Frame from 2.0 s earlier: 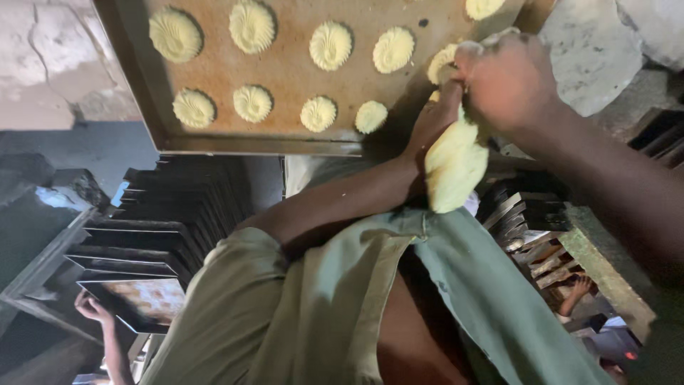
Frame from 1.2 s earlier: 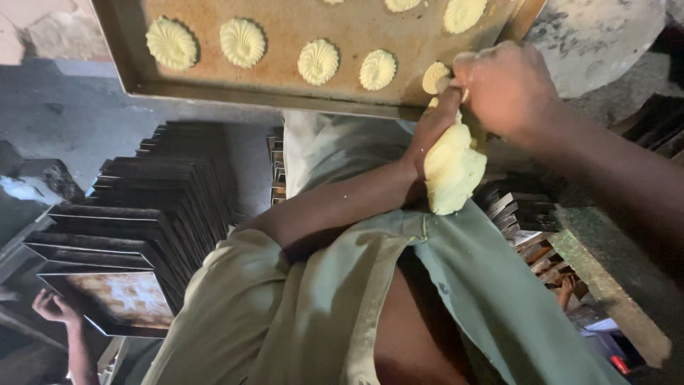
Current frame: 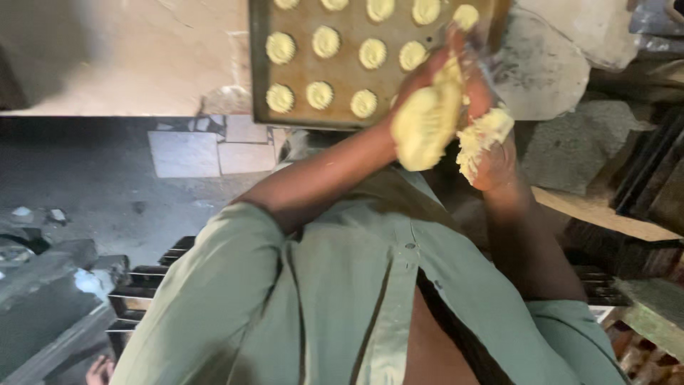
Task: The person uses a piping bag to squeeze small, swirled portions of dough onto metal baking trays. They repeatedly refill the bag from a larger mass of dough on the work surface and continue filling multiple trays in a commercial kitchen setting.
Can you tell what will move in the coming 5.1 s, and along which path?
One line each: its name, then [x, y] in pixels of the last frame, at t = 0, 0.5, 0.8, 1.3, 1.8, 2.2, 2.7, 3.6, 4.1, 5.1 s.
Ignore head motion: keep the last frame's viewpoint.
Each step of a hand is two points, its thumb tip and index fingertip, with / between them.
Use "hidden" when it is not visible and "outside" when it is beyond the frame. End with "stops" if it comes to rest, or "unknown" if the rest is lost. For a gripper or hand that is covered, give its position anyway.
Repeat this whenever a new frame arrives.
metal baking tray: [374, 51] [374, 51] [374, 51] [374, 51] [374, 51] [374, 51] [366, 96] outside outside hidden
lump of yellow dough: [425, 123] [333, 136] [337, 124] [370, 157] [370, 201] [353, 173] [313, 111] [331, 148] [315, 145] [141, 156]
metal piping nozzle: [429, 88] [388, 73] [376, 56] [408, 95] [401, 139] [390, 121] hidden hidden [358, 103] [104, 102]
left hand: [452, 38]/[485, 50] [383, 79]/[417, 113] [375, 62]/[402, 95] [406, 108]/[403, 125] [411, 156]/[400, 127] [396, 135]/[401, 147] [359, 84]/[373, 127] [382, 142]/[376, 183] [345, 112]/[368, 124] [118, 107]/[139, 101]
right hand: [456, 138]/[481, 61] [372, 93]/outside [415, 74]/[436, 48] [453, 55]/[431, 44] [406, 170]/[393, 109] [447, 110]/[461, 90] [402, 171]/[414, 175] [331, 374]/outside [455, 162]/[473, 149] outside

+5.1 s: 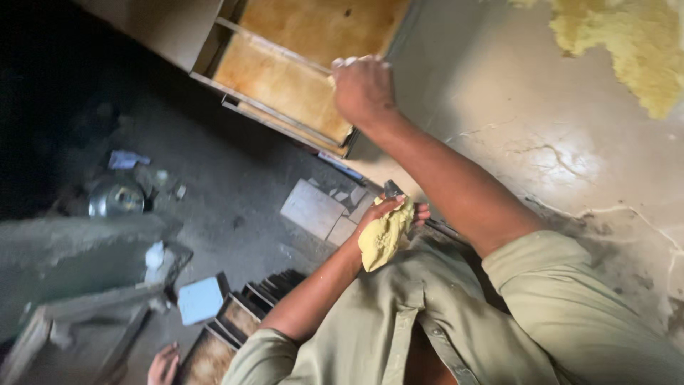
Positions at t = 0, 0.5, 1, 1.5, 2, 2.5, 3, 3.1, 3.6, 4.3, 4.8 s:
metal baking tray: [315, 27] [437, 132] [524, 208] [591, 266] [597, 256] stops
lump of yellow dough: [385, 233] [395, 216] [452, 218] [522, 268] [542, 286] [562, 264] [572, 268] [565, 276] [553, 299] [537, 328] [560, 320]
metal piping nozzle: [391, 189] [416, 176] [486, 185] [539, 226] [559, 246] [554, 215] [552, 216] [560, 226] [529, 241] [544, 251] [555, 259]
left hand: [402, 199]/[411, 201] [418, 184]/[430, 194] [478, 184]/[499, 209] [524, 219]/[557, 245] [563, 255]/[569, 263] [563, 219]/[576, 226] [564, 218]/[582, 236] [567, 226]/[584, 242] [541, 247]/[558, 264] [518, 269]/[536, 288] [553, 263]/[571, 274]

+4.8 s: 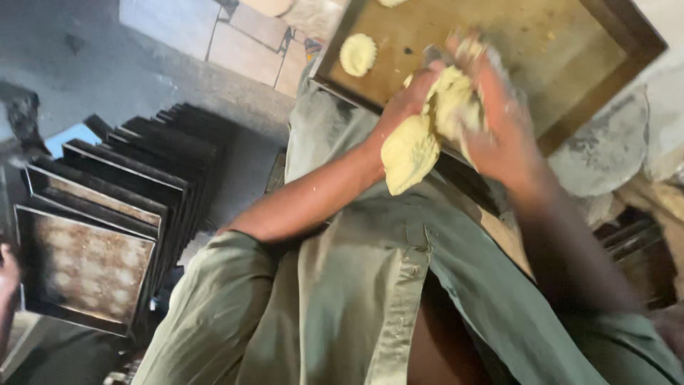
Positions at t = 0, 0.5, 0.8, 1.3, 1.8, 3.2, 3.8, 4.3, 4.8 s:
lump of yellow dough: [415, 148] [411, 142] [448, 114] [452, 108] [439, 143] [417, 164] [428, 169] [392, 112] [365, 97]
metal piping nozzle: [433, 57] [448, 68] [472, 31] [471, 19] [438, 66] [453, 78] [462, 71] [471, 64] hidden
left hand: [426, 64]/[451, 78] [456, 71]/[463, 95] [480, 42]/[480, 77] [481, 77]/[497, 54] [445, 81]/[454, 98] [452, 91]/[463, 96] [488, 113]/[493, 127] [467, 64]/[457, 92] [419, 31]/[421, 66]
right hand: [454, 112]/[474, 52] [470, 94]/[479, 62] [501, 62]/[498, 36] [492, 51]/[499, 38] [457, 77]/[450, 59] [471, 156]/[502, 89] [478, 168]/[514, 116] [489, 98]/[595, 36] [474, 67]/[527, 42]

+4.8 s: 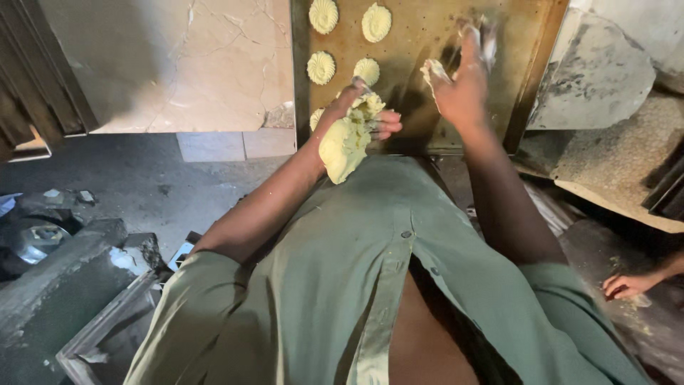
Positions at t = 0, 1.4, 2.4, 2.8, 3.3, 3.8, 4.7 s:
lump of yellow dough: [345, 144] [426, 90] [463, 102] [470, 97] [459, 137] [447, 168] [488, 140]
metal piping nozzle: hidden [426, 66] [441, 51] [436, 47] [427, 91] [427, 124] [483, 88]
left hand: [358, 83]/[377, 101] [443, 97]/[418, 63] [454, 50]/[466, 64] [446, 47]/[463, 54] [434, 87]/[450, 89] [435, 120]/[451, 126] [476, 102]/[493, 98]
right hand: [429, 74]/[461, 33] [452, 113]/[454, 60] [479, 68]/[472, 52] [466, 59]/[462, 49] [454, 99]/[442, 88] [449, 132]/[438, 115] [497, 119]/[494, 80]

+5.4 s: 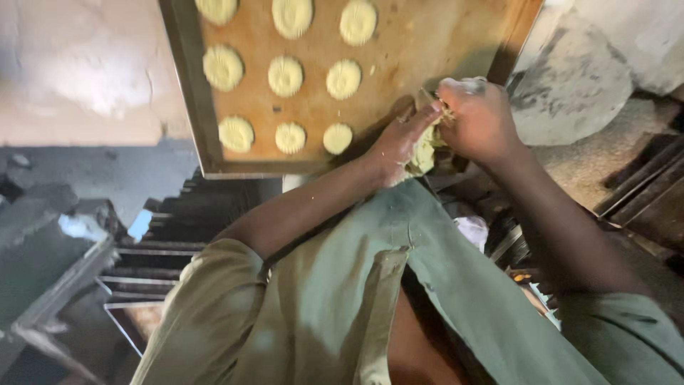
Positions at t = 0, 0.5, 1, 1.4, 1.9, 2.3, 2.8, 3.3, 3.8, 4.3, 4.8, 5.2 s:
lump of yellow dough: [421, 150] [462, 117] [446, 137] [428, 170] [429, 175] [419, 192] [475, 167] [471, 171] [462, 133] [489, 110] [495, 123] [492, 144]
metal piping nozzle: [423, 99] [438, 57] [421, 82] [409, 114] [409, 133] [394, 138] [463, 106] [465, 97] [467, 90] [477, 54] [477, 86] [467, 98]
left hand: [438, 108]/[442, 111] [451, 46]/[466, 58] [440, 84]/[446, 102] [423, 109]/[438, 114] [420, 136]/[431, 141] [401, 144]/[419, 141] [466, 118]/[481, 117] [475, 136]/[492, 141] [475, 101]/[486, 107] [494, 57]/[501, 69] [491, 84]/[507, 94] [484, 100]/[491, 113]
right hand: [448, 126]/[447, 100] [451, 56]/[467, 46] [459, 100]/[456, 88] [436, 120]/[431, 100] [441, 159]/[423, 135] [408, 141]/[413, 133] [473, 165]/[495, 122] [469, 168]/[498, 105] [493, 122]/[494, 83] [507, 72]/[508, 58] [511, 107]/[502, 89] [499, 131]/[489, 103]

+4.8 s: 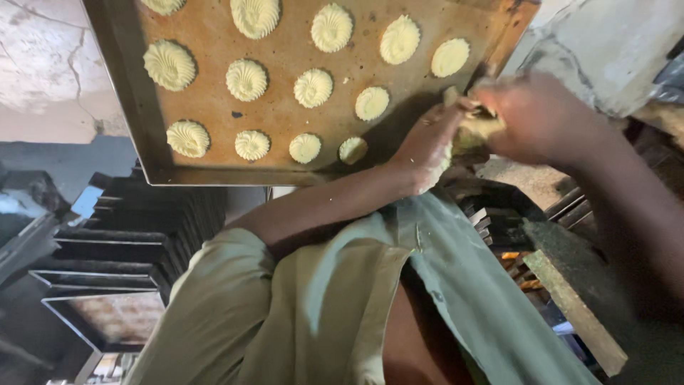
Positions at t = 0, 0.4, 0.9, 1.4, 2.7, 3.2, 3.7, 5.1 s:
lump of yellow dough: [465, 137] [460, 156] [440, 166] [443, 190] [469, 236] [425, 199] [335, 104] [329, 143]
metal piping nozzle: [451, 96] [440, 104] [428, 109] [425, 141] [431, 119] [395, 92] [339, 50] [321, 106]
left hand: [465, 97]/[479, 107] [456, 109]/[462, 122] [440, 118]/[454, 123] [441, 143]/[451, 146] [446, 127]/[449, 122] [450, 160]/[460, 171] [327, 61]/[350, 86] [320, 120]/[333, 115]
right hand: [482, 123]/[475, 102] [468, 145]/[461, 115] [445, 118]/[453, 108] [448, 159]/[443, 141] [453, 226]/[478, 182] [422, 214]/[476, 137] [393, 114]/[452, 51] [379, 167]/[388, 134]

